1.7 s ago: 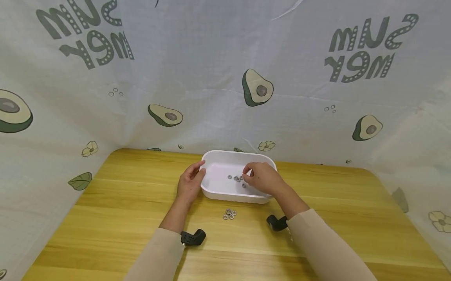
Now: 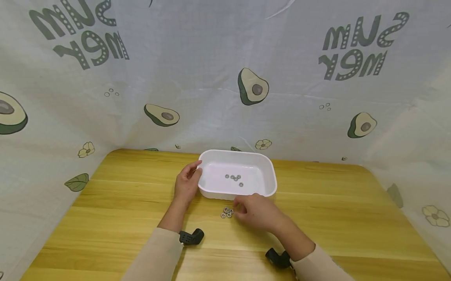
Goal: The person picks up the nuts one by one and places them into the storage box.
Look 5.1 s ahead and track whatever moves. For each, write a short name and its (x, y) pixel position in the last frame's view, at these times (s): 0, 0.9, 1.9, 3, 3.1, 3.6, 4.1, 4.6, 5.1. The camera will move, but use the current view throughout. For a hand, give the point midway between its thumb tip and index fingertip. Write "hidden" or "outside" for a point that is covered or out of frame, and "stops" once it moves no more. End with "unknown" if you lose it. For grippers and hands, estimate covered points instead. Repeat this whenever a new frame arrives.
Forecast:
small silver nut: (232, 211) (232, 212) (238, 200) (243, 177) (240, 176) (233, 178) (230, 181) (224, 184) (224, 184)
right hand: (243, 213) (241, 217) (248, 204) (252, 181) (251, 180) (242, 181) (240, 180) (241, 178) (239, 182)

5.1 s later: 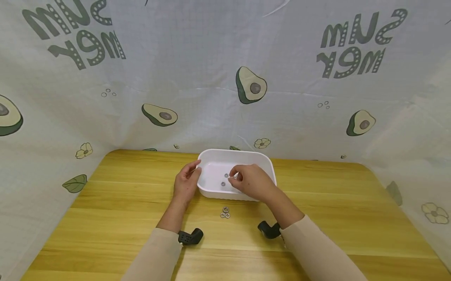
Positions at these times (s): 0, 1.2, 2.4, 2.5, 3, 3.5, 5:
large silver nut: (225, 209) (225, 209) (227, 212) (227, 212) (228, 207) (233, 195) (232, 178)
right hand: (238, 181) (236, 210) (235, 215) (236, 215) (237, 213) (243, 200) (240, 180)

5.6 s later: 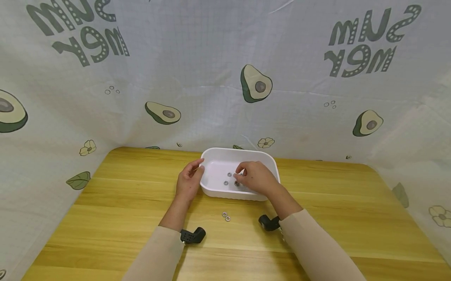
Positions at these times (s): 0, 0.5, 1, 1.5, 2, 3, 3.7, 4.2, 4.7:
small silver nut: (228, 219) (228, 219) (228, 219) (228, 219) (228, 218) (241, 196) (244, 182) (236, 176) (234, 178)
right hand: (244, 178) (242, 183) (239, 198) (236, 218) (236, 222) (250, 203) (254, 185) (246, 179) (243, 180)

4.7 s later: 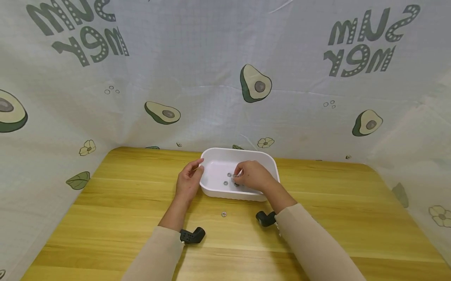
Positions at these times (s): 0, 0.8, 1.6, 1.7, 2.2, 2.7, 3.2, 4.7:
right hand: (243, 180) (239, 181) (232, 209) (232, 213) (233, 219) (233, 220) (234, 215) (237, 177)

